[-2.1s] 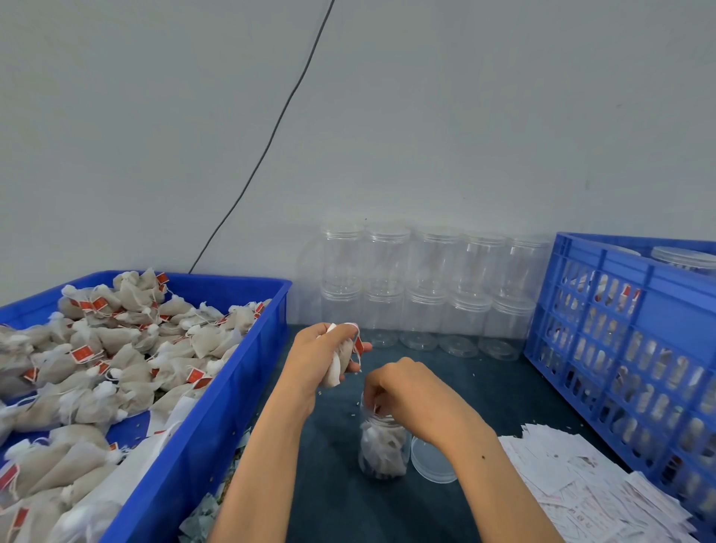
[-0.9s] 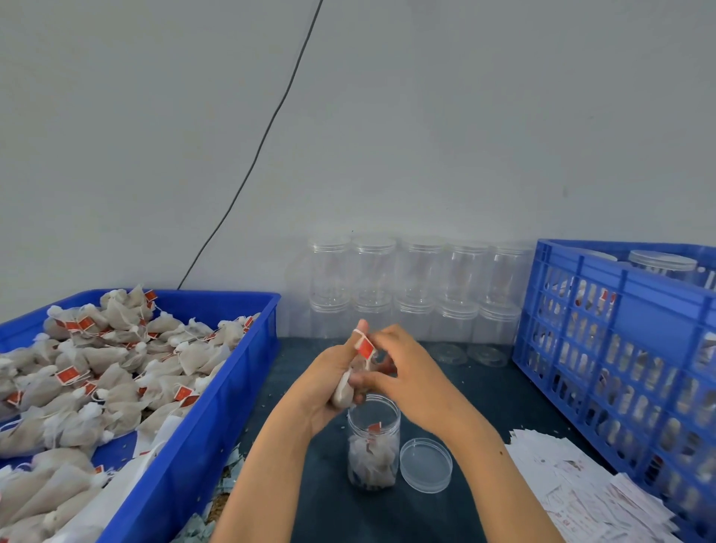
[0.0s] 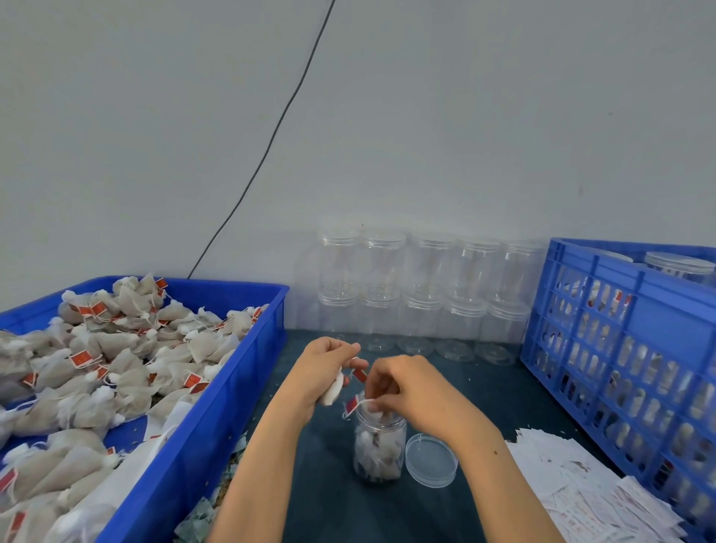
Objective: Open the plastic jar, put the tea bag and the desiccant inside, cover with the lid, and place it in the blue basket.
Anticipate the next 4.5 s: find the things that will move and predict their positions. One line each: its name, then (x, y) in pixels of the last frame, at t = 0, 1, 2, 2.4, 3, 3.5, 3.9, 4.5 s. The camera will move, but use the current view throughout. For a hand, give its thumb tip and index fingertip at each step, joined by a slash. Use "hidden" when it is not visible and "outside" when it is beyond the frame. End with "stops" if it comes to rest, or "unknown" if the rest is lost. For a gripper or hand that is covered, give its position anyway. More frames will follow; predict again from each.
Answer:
tea bag with red tag: (377, 414) (375, 424) (376, 423) (377, 431) (379, 416) stops
tea bag with red tag: (332, 389) (318, 380) (320, 381) (320, 380) (273, 335) hidden hidden hidden
left hand: (358, 342)/(356, 351) (334, 335)/(340, 339) (336, 333)/(340, 336) (334, 334)/(339, 336) (230, 285)/(262, 295) (207, 348)/(173, 346) (282, 477)/(267, 440) (280, 474)/(272, 452)
right hand: (368, 406)/(366, 401) (354, 405)/(356, 406) (372, 385)/(374, 387) (392, 405)/(365, 413) (444, 384)/(421, 387) (424, 433)/(396, 407) (431, 444)/(403, 413) (441, 443)/(416, 411)

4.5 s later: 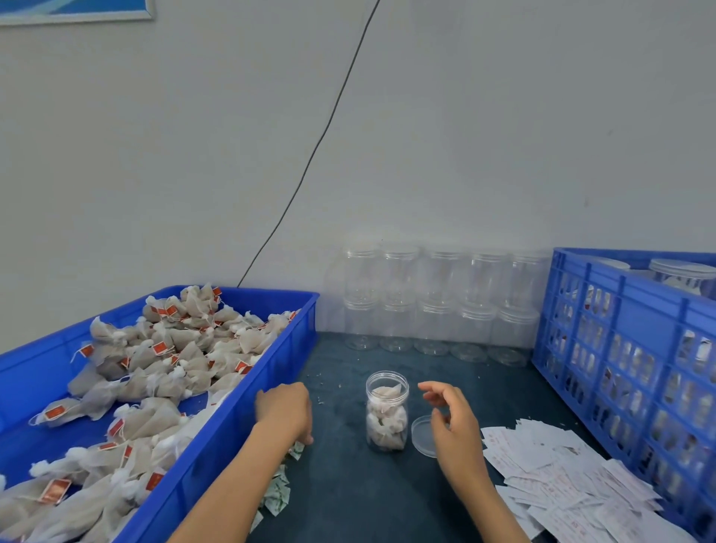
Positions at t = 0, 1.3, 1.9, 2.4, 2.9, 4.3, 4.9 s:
small clear plastic jar: (387, 412) (387, 412) (389, 414) (391, 409) (407, 414) (398, 412) (394, 404)
small green desiccant packet: hidden (392, 400) (395, 410) (399, 413) hidden hidden hidden
white paper slip with red print: hidden hidden (511, 420) (452, 391) (416, 407) (398, 403) (397, 399)
left hand: (308, 437)/(302, 422) (393, 387)/(389, 385) (394, 378)/(387, 366) (408, 440)/(380, 404) (421, 441)/(402, 399) (416, 438)/(394, 398) (409, 438)/(386, 392)
right hand: (439, 419)/(417, 390) (531, 456)/(525, 431) (531, 411)/(520, 414) (465, 392)/(458, 390) (427, 397)/(424, 396) (425, 422)/(386, 404) (407, 447)/(436, 386)

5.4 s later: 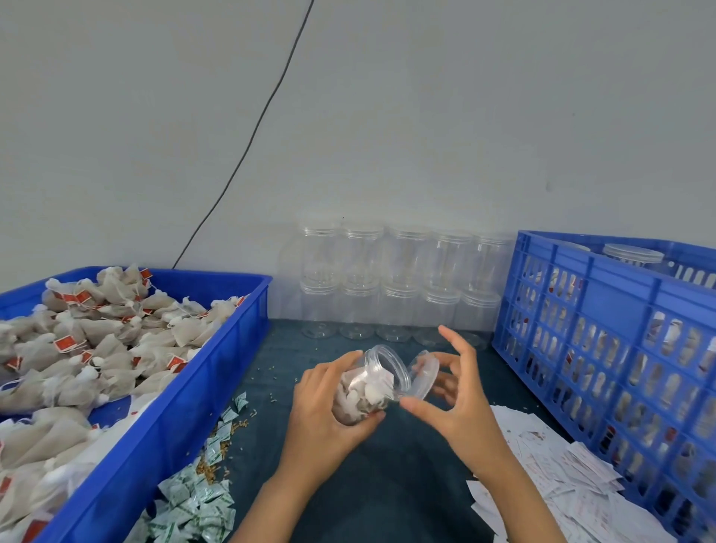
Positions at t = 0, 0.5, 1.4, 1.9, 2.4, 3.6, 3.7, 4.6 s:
small clear plastic jar: (368, 387) (378, 388) (372, 394) (375, 408) (375, 406) (366, 416) (369, 411) (365, 395)
small clear plastic lid: (421, 377) (418, 380) (410, 388) (408, 400) (407, 396) (395, 410) (404, 404) (402, 389)
left hand: (383, 412)/(363, 355) (397, 430)/(357, 361) (378, 398)/(361, 380) (363, 382)/(367, 404) (370, 384)/(362, 400) (361, 381)/(367, 425) (368, 378)/(371, 407) (359, 382)/(356, 380)
right hand: (395, 401)/(435, 329) (404, 370)/(403, 344) (402, 376)/(391, 355) (392, 386)/(384, 366) (399, 371)/(383, 359) (380, 399)/(376, 376) (396, 387)/(389, 382) (403, 372)/(391, 367)

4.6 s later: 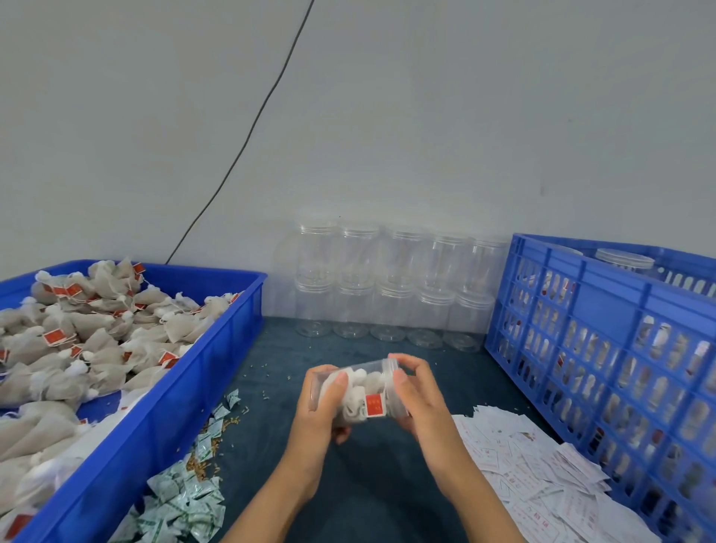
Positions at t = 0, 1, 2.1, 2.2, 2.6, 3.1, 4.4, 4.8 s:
small clear plastic jar: (358, 393) (357, 391) (613, 207) (607, 219) (595, 239) (581, 212) (565, 220) (563, 220)
small clear plastic lid: (395, 387) (398, 382) (625, 175) (615, 190) (596, 216) (584, 184) (571, 198) (571, 196)
left hand: (353, 380)/(350, 378) (347, 389)/(339, 373) (590, 231)/(579, 208) (583, 235)/(576, 218) (576, 244)/(571, 217) (554, 223)/(554, 198) (541, 241)/(520, 222) (517, 241)/(499, 227)
right hand: (396, 371)/(385, 366) (382, 379)/(382, 359) (592, 196)/(624, 155) (589, 210)/(612, 170) (579, 231)/(597, 201) (562, 201)/(575, 178) (537, 222)/(570, 230) (559, 226)/(583, 230)

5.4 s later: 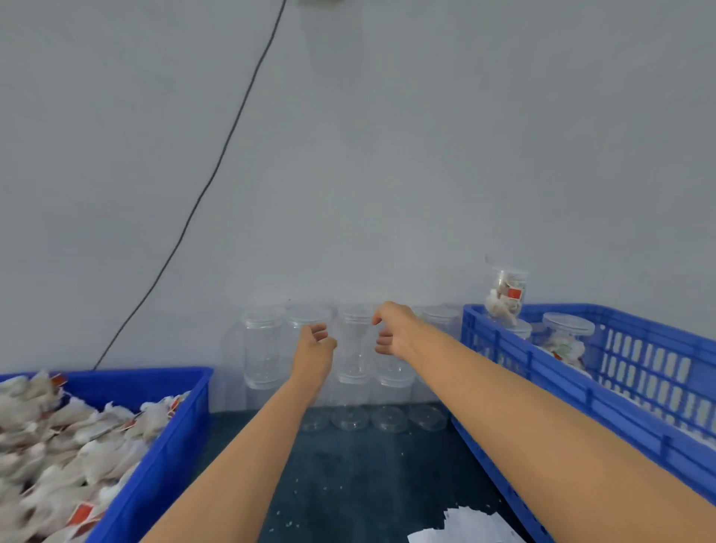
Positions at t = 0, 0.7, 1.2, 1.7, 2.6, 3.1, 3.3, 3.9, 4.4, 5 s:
large clear plastic jar: (265, 348) (265, 348) (256, 342) (251, 394) (302, 481) (321, 494) (315, 483) (301, 508) (297, 513) (284, 509)
large clear plastic lid: (264, 318) (264, 318) (255, 311) (251, 361) (313, 440) (345, 461) (350, 466) (334, 491) (330, 496) (320, 499)
left hand: (329, 342)/(323, 328) (241, 346)/(236, 341) (231, 342)/(228, 338) (231, 400)/(224, 403) (316, 526)/(269, 472) outside/(287, 480) outside/(280, 467) (276, 515)/(277, 480) (283, 508)/(278, 490) (257, 507)/(261, 463)
right hand: (374, 326)/(377, 318) (269, 362)/(275, 352) (262, 366)/(273, 336) (264, 428)/(259, 380) (343, 458)/(336, 451) (340, 434)/(347, 438) (348, 433)/(340, 436) (330, 451)/(319, 465) (326, 458)/(317, 470) (303, 463)/(307, 455)

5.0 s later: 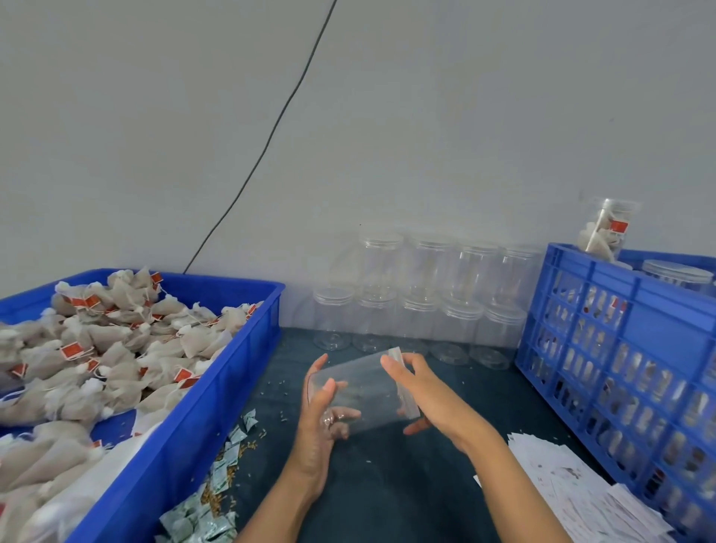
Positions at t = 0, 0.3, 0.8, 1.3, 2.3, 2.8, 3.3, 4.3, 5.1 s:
large clear plastic jar: (360, 394) (371, 393) (369, 398) (371, 393) (393, 393) (386, 458) (384, 434) stops
large clear plastic lid: (403, 382) (406, 381) (410, 388) (428, 378) (442, 444) stops
handful of tea bags: hidden hidden hidden hidden hidden hidden hidden (112, 379) (176, 367)
left hand: (341, 382)/(338, 355) (339, 380)/(346, 367) (343, 382)/(350, 369) (339, 381)/(346, 373) (380, 413)/(373, 390) (375, 512)/(379, 427) (336, 487)/(341, 417) (119, 397)/(107, 346) (181, 380)/(174, 370)
right hand: (384, 352)/(382, 353) (392, 427)/(387, 336) (405, 427)/(390, 338) (406, 424)/(401, 346) (398, 428)/(407, 391) (402, 447)/(394, 413) (445, 365)/(403, 386) (195, 336)/(177, 326) (203, 345)/(198, 308)

